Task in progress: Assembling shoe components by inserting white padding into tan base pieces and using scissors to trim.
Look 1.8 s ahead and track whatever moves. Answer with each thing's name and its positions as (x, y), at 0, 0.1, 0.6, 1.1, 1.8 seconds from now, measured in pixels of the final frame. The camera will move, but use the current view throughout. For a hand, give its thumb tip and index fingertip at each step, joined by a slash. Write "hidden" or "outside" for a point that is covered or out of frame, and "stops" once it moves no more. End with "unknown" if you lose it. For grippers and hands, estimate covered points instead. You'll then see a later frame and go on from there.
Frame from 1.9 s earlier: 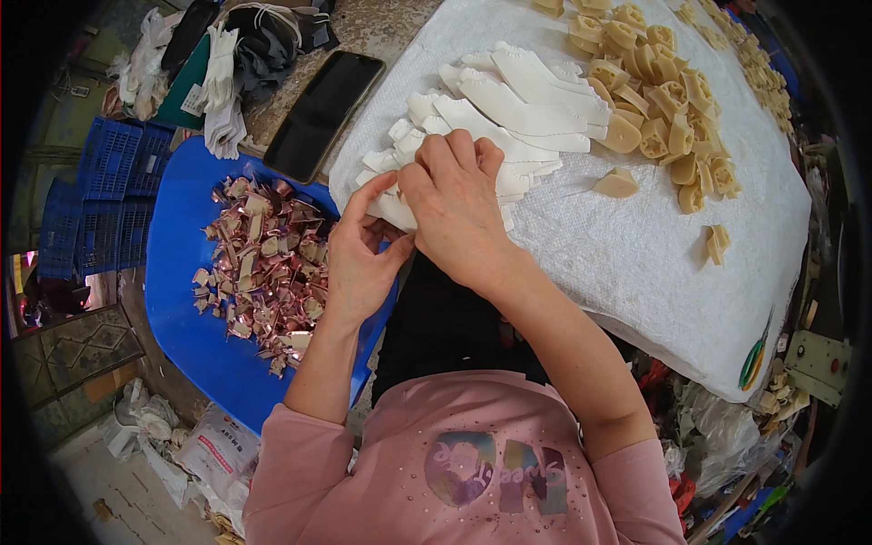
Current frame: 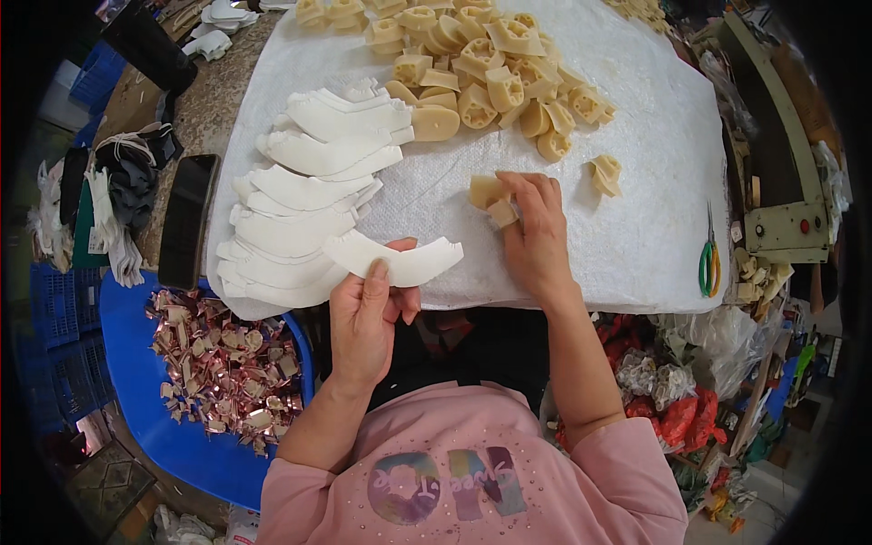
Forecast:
curved white padding strip: (394, 266) (394, 266) (418, 276) (427, 288) hidden
tan plastic heel base: (492, 199) (505, 231) (471, 306) (468, 295) (447, 275)
left hand: (377, 259)/(409, 244) (379, 264)/(408, 246) (420, 285)/(454, 258) (431, 298)/(447, 264) (431, 288)/(432, 268)
right hand: (514, 208)/(505, 176) (507, 243)/(508, 211) (473, 301)/(493, 290) (473, 288)/(493, 279) (469, 299)/(463, 288)

